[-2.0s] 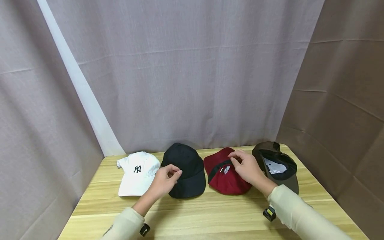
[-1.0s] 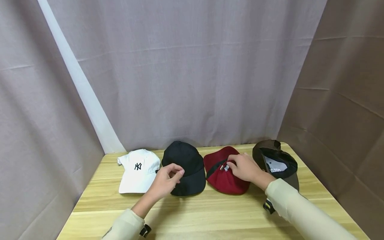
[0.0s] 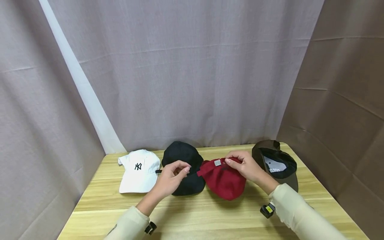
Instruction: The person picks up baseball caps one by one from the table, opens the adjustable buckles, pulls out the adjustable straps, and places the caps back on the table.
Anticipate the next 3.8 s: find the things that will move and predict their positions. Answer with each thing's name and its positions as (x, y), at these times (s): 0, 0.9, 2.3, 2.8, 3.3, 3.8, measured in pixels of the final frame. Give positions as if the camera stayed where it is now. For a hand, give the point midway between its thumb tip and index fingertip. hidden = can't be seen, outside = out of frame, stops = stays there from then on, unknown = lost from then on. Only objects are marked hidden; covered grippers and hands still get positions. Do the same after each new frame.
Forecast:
red Colorado baseball cap: (224, 178) (221, 183) (215, 187) stops
left hand: (197, 168) (215, 171) (216, 168) (215, 168) (213, 169) (218, 169)
right hand: (231, 161) (226, 166) (223, 168) (222, 167) (220, 168) (216, 169)

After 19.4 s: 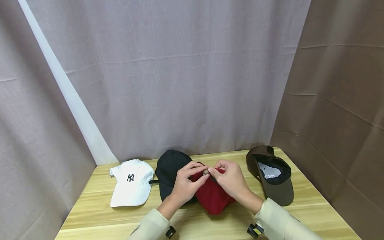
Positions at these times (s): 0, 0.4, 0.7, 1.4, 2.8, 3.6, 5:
red Colorado baseball cap: (213, 190) (215, 191) (215, 191) (214, 191) (214, 183) (215, 167) (226, 168)
left hand: (215, 171) (216, 170) (216, 169) (216, 170) (211, 158) (206, 157) (227, 173)
right hand: (217, 171) (221, 171) (219, 171) (216, 171) (220, 163) (220, 159) (248, 140)

